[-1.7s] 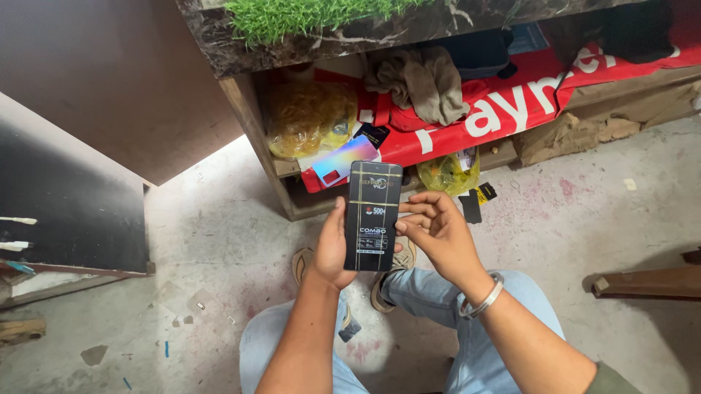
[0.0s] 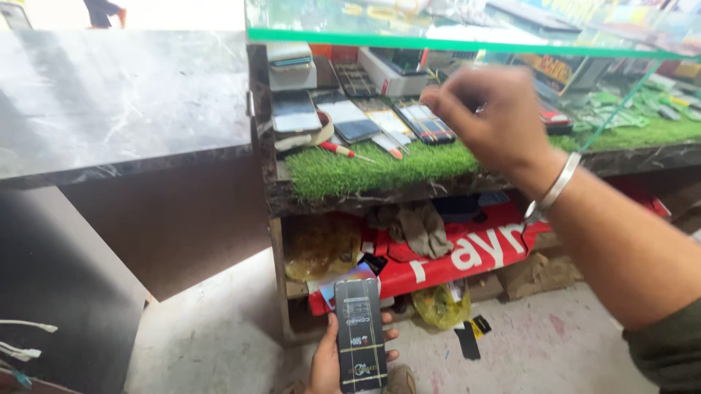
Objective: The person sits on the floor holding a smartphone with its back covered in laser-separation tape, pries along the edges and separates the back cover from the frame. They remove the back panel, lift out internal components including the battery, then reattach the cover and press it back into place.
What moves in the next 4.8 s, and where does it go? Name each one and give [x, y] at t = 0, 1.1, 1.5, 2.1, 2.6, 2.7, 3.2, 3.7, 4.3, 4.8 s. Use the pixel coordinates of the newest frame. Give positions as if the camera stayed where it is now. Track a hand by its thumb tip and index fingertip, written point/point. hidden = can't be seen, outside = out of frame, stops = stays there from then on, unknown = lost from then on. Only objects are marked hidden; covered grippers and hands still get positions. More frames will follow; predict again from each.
black smartphone with printed screen film: [360, 335] [353, 332] [362, 339] [366, 345] [391, 383] [393, 373] [403, 359] [397, 364] [385, 356] [383, 352]
yellow rubber band: hidden hidden [390, 327] [413, 328] [381, 355] [388, 357] [391, 360] [395, 362] [387, 349] [383, 344]
left hand: [327, 314]/[372, 304] [322, 315]/[369, 300] [333, 316]/[382, 312] [345, 326]/[387, 330] [385, 357]/[410, 351] [376, 353]/[407, 345] [390, 365]/[405, 347] [389, 361]/[393, 348] [360, 339]/[391, 328] [357, 337]/[392, 326]

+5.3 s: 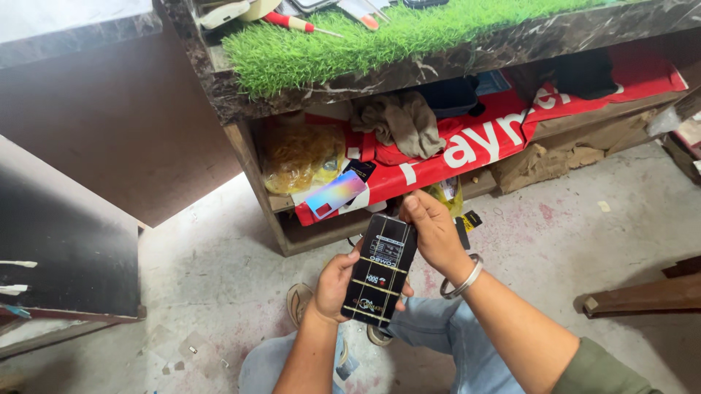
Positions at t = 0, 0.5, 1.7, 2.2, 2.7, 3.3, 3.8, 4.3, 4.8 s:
black smartphone with printed screen film: [380, 271] [378, 266] [345, 241] [345, 245] [342, 245] [356, 255] [364, 267] [374, 271] [406, 275]
yellow rubber band: [382, 265] [380, 259] [343, 233] [343, 236] [340, 236] [355, 248] [365, 258] [375, 265] [374, 258]
yellow rubber band: hidden hidden hidden hidden hidden [386, 228] [415, 208] [389, 248] [382, 239]
left hand: [355, 250]/[393, 235] [349, 245]/[390, 229] [311, 229]/[349, 206] [312, 230]/[351, 208] [307, 232]/[351, 210] [326, 235]/[374, 225] [339, 241]/[383, 243] [350, 244]/[395, 249] [395, 278]/[401, 269]
right hand: [412, 199]/[408, 218] [408, 191]/[408, 209] outside outside unknown

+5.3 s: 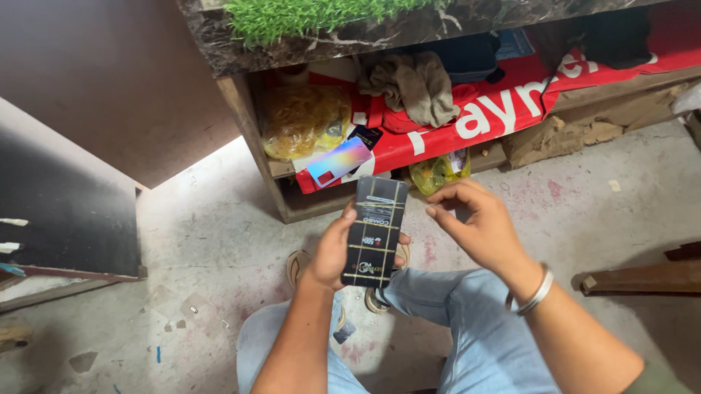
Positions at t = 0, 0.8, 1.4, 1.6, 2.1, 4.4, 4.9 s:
black smartphone with printed screen film: [375, 232] [373, 240] [358, 219] [355, 211] [353, 204] [352, 227] [351, 228]
yellow rubber band: [380, 205] [375, 214] [354, 198] [351, 195] hidden [345, 201] [344, 202]
left hand: [354, 211]/[389, 203] [347, 207]/[397, 215] [322, 200]/[367, 182] [320, 197]/[362, 173] [319, 190]/[360, 161] [310, 199]/[358, 172] [310, 201]/[360, 176]
right hand: [427, 216]/[427, 202] [407, 228]/[407, 217] outside outside outside unknown

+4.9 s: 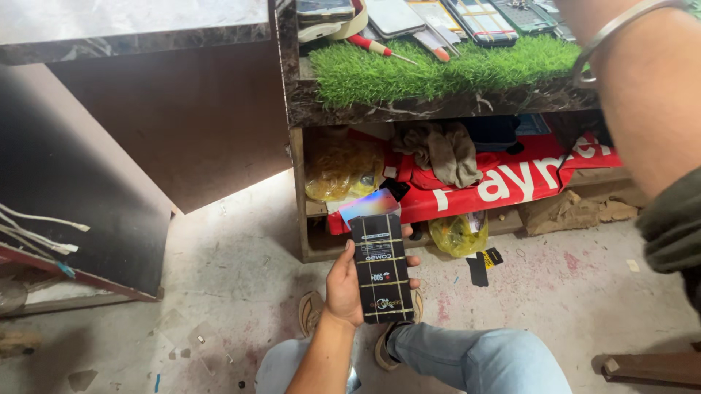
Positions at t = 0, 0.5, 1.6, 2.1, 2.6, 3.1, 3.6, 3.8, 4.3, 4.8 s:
black smartphone with printed screen film: [382, 268] [382, 269] [403, 302] [417, 309] [448, 290] [441, 369] [418, 308] [422, 310] [421, 299] [421, 313]
yellow rubber band: [379, 243] [378, 243] [413, 279] [426, 285] hidden hidden hidden hidden hidden hidden
yellow rubber band: hidden hidden [454, 255] [456, 273] [444, 276] [433, 279] [425, 282] [426, 289] [422, 289] hidden
left hand: [349, 239]/[395, 222] [347, 238]/[392, 223] [389, 263]/[430, 278] [393, 267]/[442, 279] [434, 303]/[454, 282] [442, 311]/[453, 323] [400, 268]/[422, 264] [402, 268]/[427, 270] [402, 269]/[441, 272] [401, 272]/[447, 278]

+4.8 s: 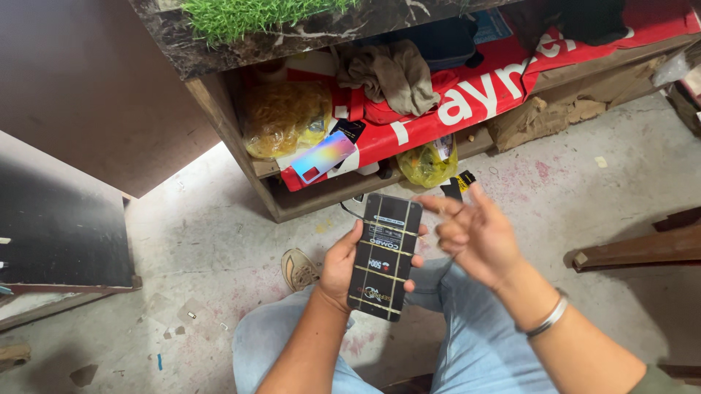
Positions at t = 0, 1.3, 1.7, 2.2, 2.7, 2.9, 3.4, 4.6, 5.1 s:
black smartphone with printed screen film: [384, 257] [413, 258] [397, 289] [393, 281] [380, 256] [378, 251] [412, 248] [440, 298] [421, 184]
left hand: [358, 221]/[407, 218] [407, 267]/[415, 259] [407, 267]/[425, 265] [400, 254]/[422, 249] [362, 221]/[406, 228] [357, 218]/[400, 222] [417, 282]/[414, 214] [419, 300]/[373, 236] [396, 197]/[366, 135]
right hand: [476, 181]/[420, 198] [440, 245]/[427, 243] [400, 233]/[410, 256] [406, 221]/[411, 232] [429, 219]/[430, 214] [423, 217]/[427, 206] [427, 236]/[413, 233] [435, 376]/[491, 252] [395, 254]/[463, 145]

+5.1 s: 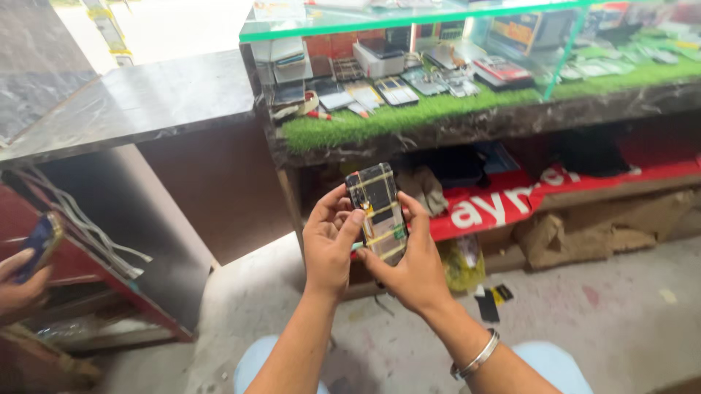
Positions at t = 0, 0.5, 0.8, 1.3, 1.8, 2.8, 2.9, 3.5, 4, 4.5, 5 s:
black smartphone with printed screen film: [379, 213] [377, 220] [373, 228] [367, 242] [370, 242] [381, 232] [381, 233] [386, 244] [387, 245] [387, 247] [378, 243]
left hand: [362, 216]/[352, 186] [349, 214]/[344, 194] [344, 209]/[343, 193] [348, 217]/[349, 210] [352, 216]/[351, 202] [356, 229]/[352, 192] [355, 229]/[354, 192] [360, 233]/[357, 194] [366, 231]/[360, 195] [365, 229]/[360, 195] [345, 211]/[347, 199]
right hand: [363, 256]/[404, 196] [385, 224]/[369, 216] [389, 229]/[359, 226] [384, 225]/[349, 237] [389, 226]/[355, 237] [401, 216]/[361, 223] [401, 217]/[362, 225] [400, 228]/[369, 234] [400, 229]/[372, 237] [399, 231]/[373, 237] [392, 225]/[357, 231]

